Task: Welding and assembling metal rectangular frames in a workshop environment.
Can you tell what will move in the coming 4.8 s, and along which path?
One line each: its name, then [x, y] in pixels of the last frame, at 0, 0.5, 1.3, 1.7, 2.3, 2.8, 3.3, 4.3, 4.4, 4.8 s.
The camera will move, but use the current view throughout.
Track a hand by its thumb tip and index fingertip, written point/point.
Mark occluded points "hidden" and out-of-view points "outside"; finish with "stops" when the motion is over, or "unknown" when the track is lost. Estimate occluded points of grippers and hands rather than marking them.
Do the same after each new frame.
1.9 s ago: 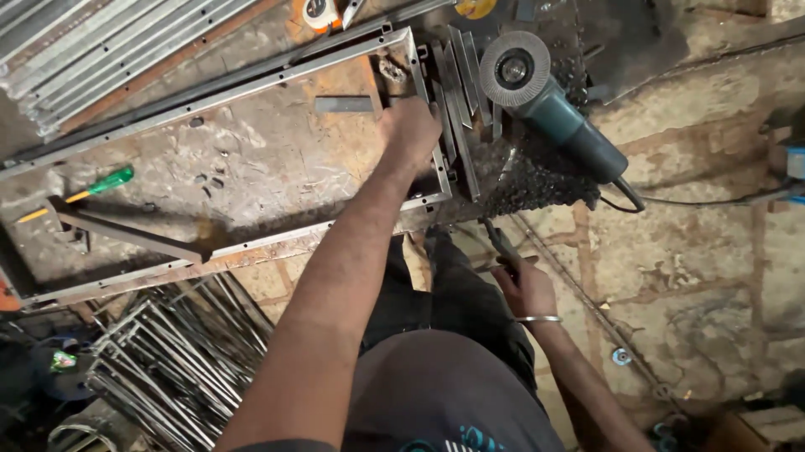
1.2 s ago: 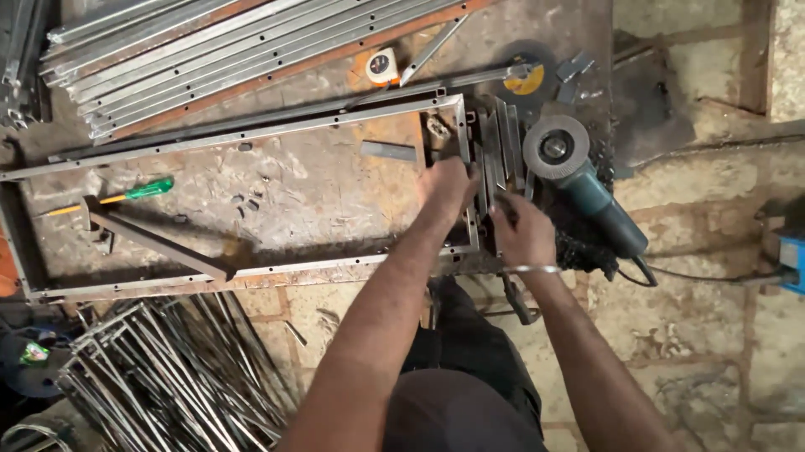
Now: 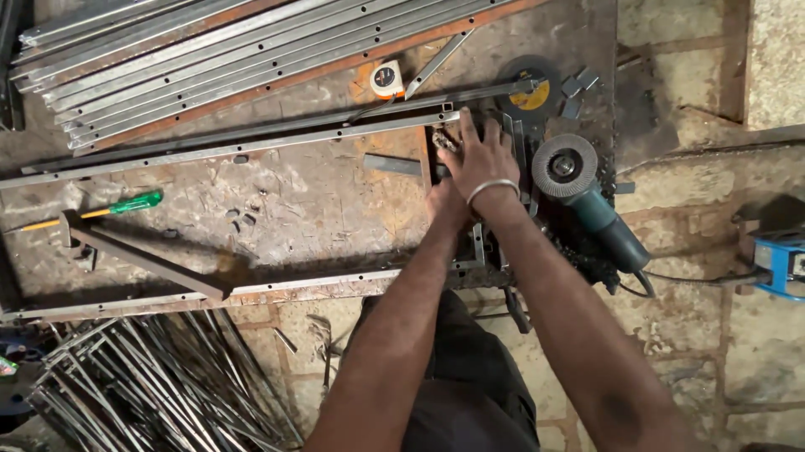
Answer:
black MIG welding torch: [516, 309] [516, 309] [516, 309] [513, 302] [590, 315] [508, 184] [503, 164] [496, 166] [496, 169] [490, 174]
right hand: [446, 152]/[473, 109] [444, 152]/[468, 107] [529, 267]/[537, 255] [503, 321]/[525, 300] [570, 353]/[567, 348] [515, 205]/[506, 219] [507, 187]/[498, 197] [500, 187]/[489, 203] [500, 191]/[490, 207] [493, 194]/[486, 213]

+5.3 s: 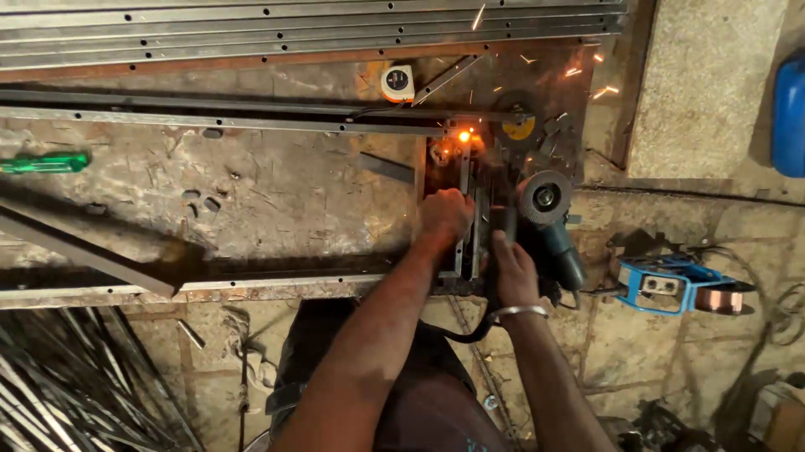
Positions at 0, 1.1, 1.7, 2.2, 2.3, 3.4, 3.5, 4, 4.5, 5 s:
black MIG welding torch: [499, 213] [470, 391] [445, 375] [438, 366] [439, 363] [427, 346] stops
left hand: [472, 196]/[458, 209] [444, 299]/[471, 262] [436, 295]/[460, 267] [430, 285]/[454, 265] [426, 284]/[447, 265] [440, 220]/[448, 222] [441, 220]/[448, 222] [437, 218]/[446, 220] [446, 226]/[446, 225] [438, 223]/[445, 224]
right hand: [503, 234]/[489, 247] [456, 409]/[440, 413] [431, 393]/[417, 395] [425, 383]/[409, 391] [427, 381]/[411, 388] [417, 360]/[405, 364] [419, 364]/[405, 368] stops

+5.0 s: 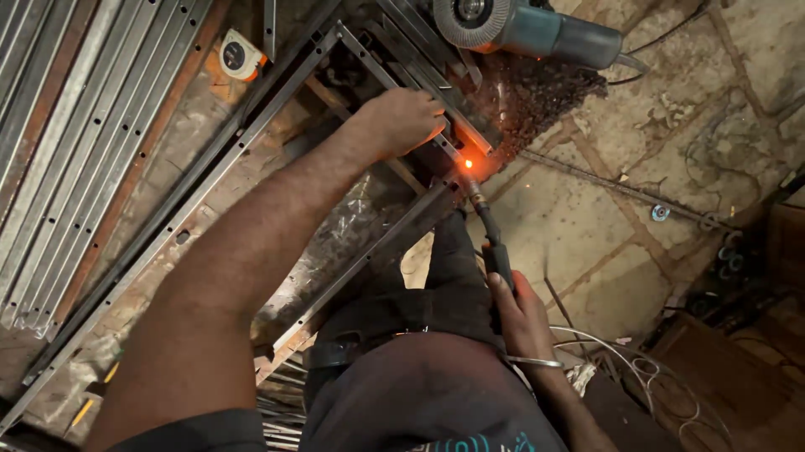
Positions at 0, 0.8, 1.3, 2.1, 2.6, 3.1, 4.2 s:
black MIG welding torch: [496, 254] [494, 252] [538, 249] [597, 230] [463, 297] [347, 354] [240, 334]
left hand: [420, 134]/[428, 126] [420, 129]/[413, 126] [419, 134]/[423, 129] [390, 229]/[381, 199] [276, 438]/[267, 434] [161, 447]/[190, 433] outside
right hand: [495, 274]/[491, 287] [492, 272]/[492, 291] [535, 272]/[529, 283] [605, 256]/[599, 265] unknown

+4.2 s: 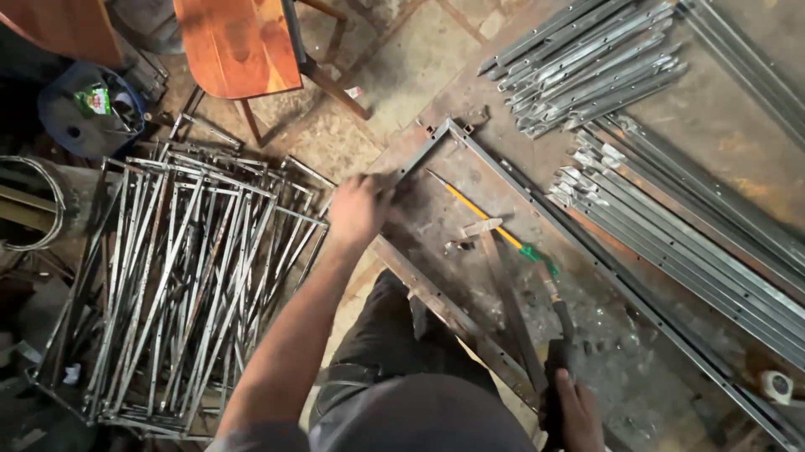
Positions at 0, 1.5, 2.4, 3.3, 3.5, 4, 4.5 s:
black MIG welding torch: [561, 345] [482, 167] [500, 176] [477, 167] [477, 167] [472, 162] [464, 158]
left hand: [387, 193]/[371, 177] [407, 175]/[403, 157] [432, 138]/[451, 109] [417, 157]/[404, 151] [414, 165]/[407, 156] [415, 165]/[407, 156] [405, 167]/[405, 157]
right hand: [562, 373]/[547, 380] [483, 187]/[479, 212] [499, 198]/[493, 217] [479, 184]/[475, 211] [478, 185]/[474, 210] [472, 177]/[470, 205] [466, 175]/[463, 199]

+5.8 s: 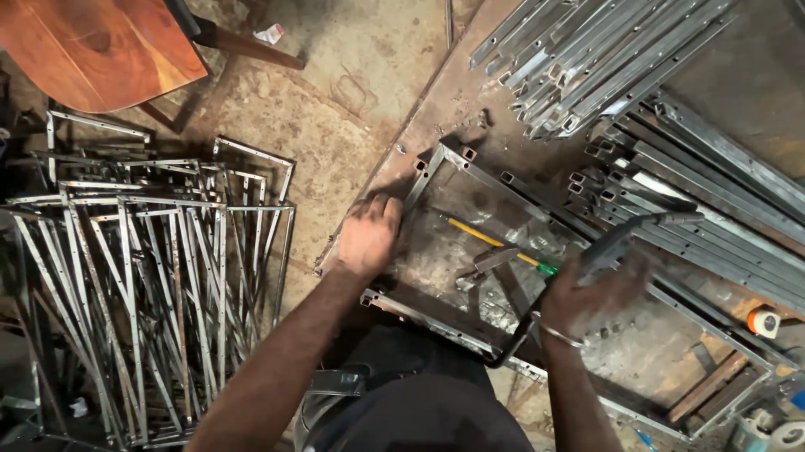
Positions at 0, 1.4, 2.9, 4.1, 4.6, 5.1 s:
left hand: [398, 220]/[393, 207] [392, 216]/[395, 202] [434, 213]/[417, 181] [458, 229]/[482, 193] [461, 229]/[481, 194] [464, 230]/[479, 200]
right hand: [565, 254]/[614, 250] [492, 189]/[510, 186] [489, 190]/[509, 188] [494, 192]/[510, 189] [494, 193]/[512, 187] [575, 268]/[626, 273]

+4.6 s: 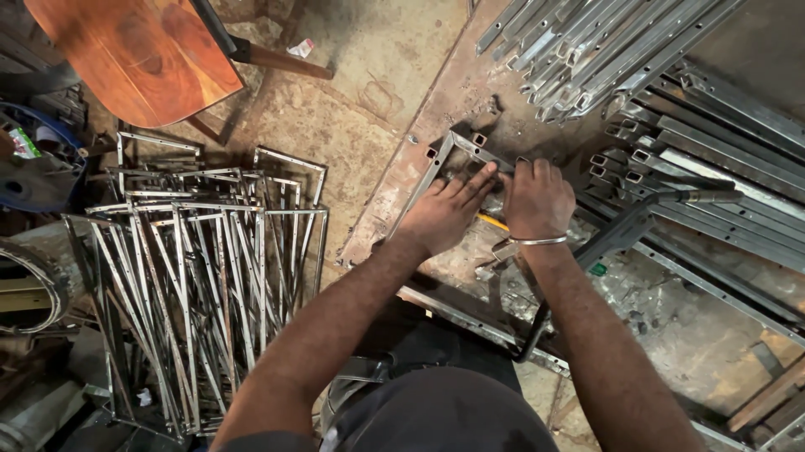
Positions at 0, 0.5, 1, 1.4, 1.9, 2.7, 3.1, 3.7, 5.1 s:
black MIG welding torch: [619, 230] [619, 230] [628, 271] [505, 234] [489, 226] [488, 223] [501, 227] [493, 228] [519, 340]
left hand: [470, 216]/[488, 179] [473, 217]/[488, 187] [472, 214]/[490, 186] [469, 215]/[487, 186] [465, 221]/[482, 189] [455, 190]/[473, 181] [475, 216]/[489, 188] [468, 203]/[490, 177] [345, 269]/[331, 262]
right hand: [501, 177]/[519, 171] [595, 254]/[652, 258] [588, 299]/[608, 294] [516, 269]/[513, 282] [506, 254]/[499, 267] [504, 250]/[496, 264] [521, 255]/[509, 270] [511, 254]/[502, 271] [539, 368]/[529, 364]

